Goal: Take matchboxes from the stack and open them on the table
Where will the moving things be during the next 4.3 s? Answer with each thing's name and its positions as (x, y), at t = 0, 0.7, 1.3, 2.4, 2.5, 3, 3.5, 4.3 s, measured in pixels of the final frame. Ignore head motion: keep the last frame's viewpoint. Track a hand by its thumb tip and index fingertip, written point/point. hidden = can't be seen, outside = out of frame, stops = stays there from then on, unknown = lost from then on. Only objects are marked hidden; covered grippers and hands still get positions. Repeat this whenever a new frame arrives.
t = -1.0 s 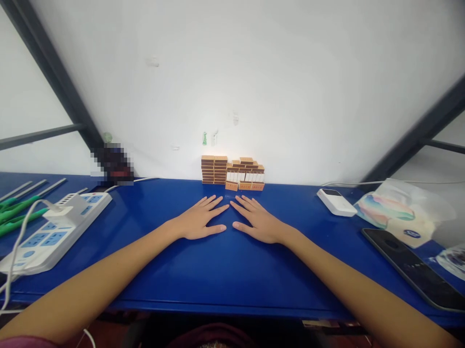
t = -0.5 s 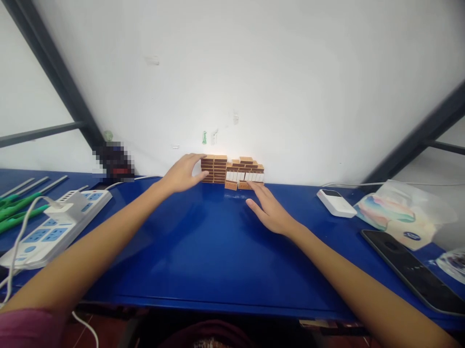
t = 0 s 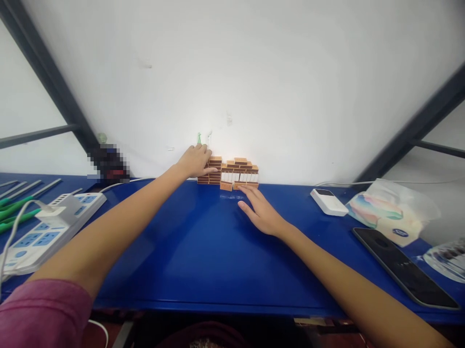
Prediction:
orange matchbox sleeve: hidden (219, 162) (223, 160) (220, 223) (220, 223) (232, 204) (235, 199) (225, 195)
orange matchbox sleeve: hidden hidden hidden hidden hidden (210, 184) (224, 229) (224, 229)
left hand: (217, 169)/(208, 158) (222, 169)/(214, 161) (220, 162)/(217, 157) (215, 172)/(211, 166) (216, 168)/(210, 162) (210, 192)/(203, 186) (227, 228)/(226, 205) (228, 202)/(226, 193)
right hand: (241, 202)/(236, 187) (240, 203)/(234, 197) (240, 204)/(233, 200) (218, 232)/(229, 223) (219, 235)/(228, 224) (232, 211)/(238, 206) (236, 205)/(237, 195) (240, 201)/(235, 194)

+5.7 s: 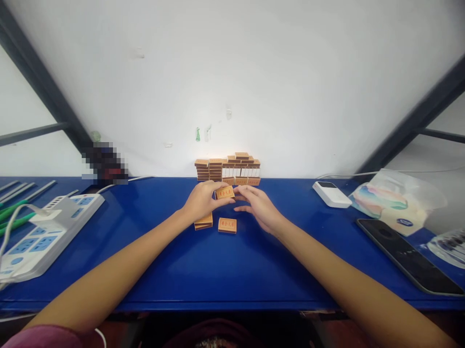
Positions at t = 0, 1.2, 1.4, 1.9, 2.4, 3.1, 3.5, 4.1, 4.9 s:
orange matchbox sleeve: (225, 193) (262, 174) (259, 179) stops
orange matchbox sleeve: (227, 225) (227, 225) (227, 225) (227, 204) (230, 197) (262, 174) stops
orange matchbox sleeve: (204, 220) (204, 220) (204, 220) (204, 220) (204, 220) (204, 220) (206, 207) (211, 195) (209, 195)
white tray of matches: hidden hidden hidden hidden (218, 201) (225, 211) stops
left hand: (234, 201)/(231, 189) (211, 205)/(210, 193) (213, 197)/(210, 185) (226, 213)/(224, 206) (226, 209)/(225, 199) (222, 218)/(217, 205) (205, 215)/(202, 212) (211, 203)/(210, 197) (222, 202)/(215, 189)
right hand: (237, 185)/(234, 193) (267, 173)/(270, 178) (270, 170)/(273, 177) (253, 175)/(250, 192) (234, 194)/(244, 203) (264, 175)/(267, 181) (270, 165)/(271, 175) (236, 181)/(233, 189) (230, 189)/(219, 195)

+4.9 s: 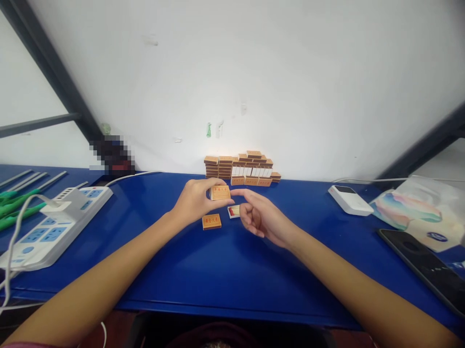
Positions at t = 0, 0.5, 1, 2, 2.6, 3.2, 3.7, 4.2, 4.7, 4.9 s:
orange matchbox sleeve: (220, 193) (222, 194) (234, 199) (237, 197) (234, 193) (245, 190) (283, 170) (285, 176) stops
white tray of matches: hidden hidden (219, 198) (220, 196) (219, 194) (226, 191) (221, 188) (225, 194) stops
left hand: (233, 201)/(226, 187) (236, 204)/(228, 187) (239, 211)/(236, 194) (239, 205)/(238, 190) (239, 202)/(232, 185) (237, 201)/(234, 186) (231, 198)/(227, 186) (233, 201)/(230, 187) (232, 204)/(234, 182) (234, 203)/(233, 183)
right hand: (243, 188)/(231, 193) (248, 185)/(242, 189) (238, 194)/(239, 203) (244, 191)/(249, 190) (250, 187)/(241, 189) (246, 189)/(248, 196) (288, 169)/(290, 172) (287, 176)/(291, 179) (239, 190)/(244, 201) (234, 190)/(240, 204)

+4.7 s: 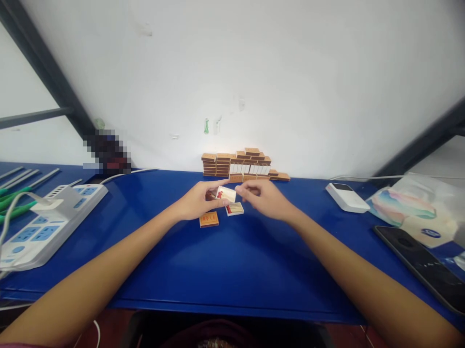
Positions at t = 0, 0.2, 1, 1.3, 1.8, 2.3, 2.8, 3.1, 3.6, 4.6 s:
orange matchbox sleeve: (209, 219) (209, 219) (209, 218) (215, 192) (218, 192) (226, 193) (235, 192) (267, 174) (283, 172) (287, 172)
white tray of matches: (226, 194) (226, 194) (238, 195) stops
white tray of matches: hidden hidden hidden hidden (209, 195) (214, 196) (220, 195) (219, 193) (214, 214) (215, 215)
left hand: (230, 202)/(232, 180) (232, 201)/(231, 181) (206, 227)/(203, 217) (215, 202)/(216, 193) (219, 200)/(220, 192) (229, 204)/(228, 194) (228, 204)/(227, 195) (224, 203)/(222, 193) (220, 227)/(219, 209) (216, 169)/(209, 159)
right hand: (237, 188)/(241, 199) (232, 188)/(238, 202) (247, 185)/(255, 194) (246, 181)/(247, 186) (236, 192)/(231, 192) (232, 194)/(236, 204) (243, 186)/(250, 198) (270, 173)/(279, 182) (285, 172)/(288, 177) (295, 172)/(295, 174)

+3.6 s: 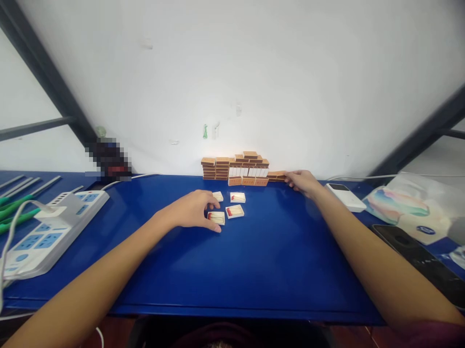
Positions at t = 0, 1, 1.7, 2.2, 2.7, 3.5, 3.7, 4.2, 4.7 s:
pair of orange matchboxes: hidden (210, 163) (192, 190) (188, 192) stops
orange matchbox sleeve: hidden hidden hidden (210, 168) (211, 163) (245, 191) (243, 194) (233, 191) (248, 189)
orange matchbox: hidden hidden hidden (209, 174) (210, 168) (263, 226) stops
left hand: (222, 230)/(220, 212) (216, 172)/(209, 163) (196, 202)/(190, 192) (212, 176)/(211, 167) (210, 174)/(205, 166) (252, 205)/(245, 194) (242, 207)/(241, 190) (231, 200)/(230, 188) (232, 202)/(227, 189)
right hand: (283, 174)/(287, 179) (293, 174)/(294, 176) (282, 174)/(281, 177) (284, 174)/(284, 179) (286, 173)/(285, 177) (251, 183)/(254, 189) (240, 192)/(250, 193) (243, 189)/(239, 194) (249, 186)/(252, 193)

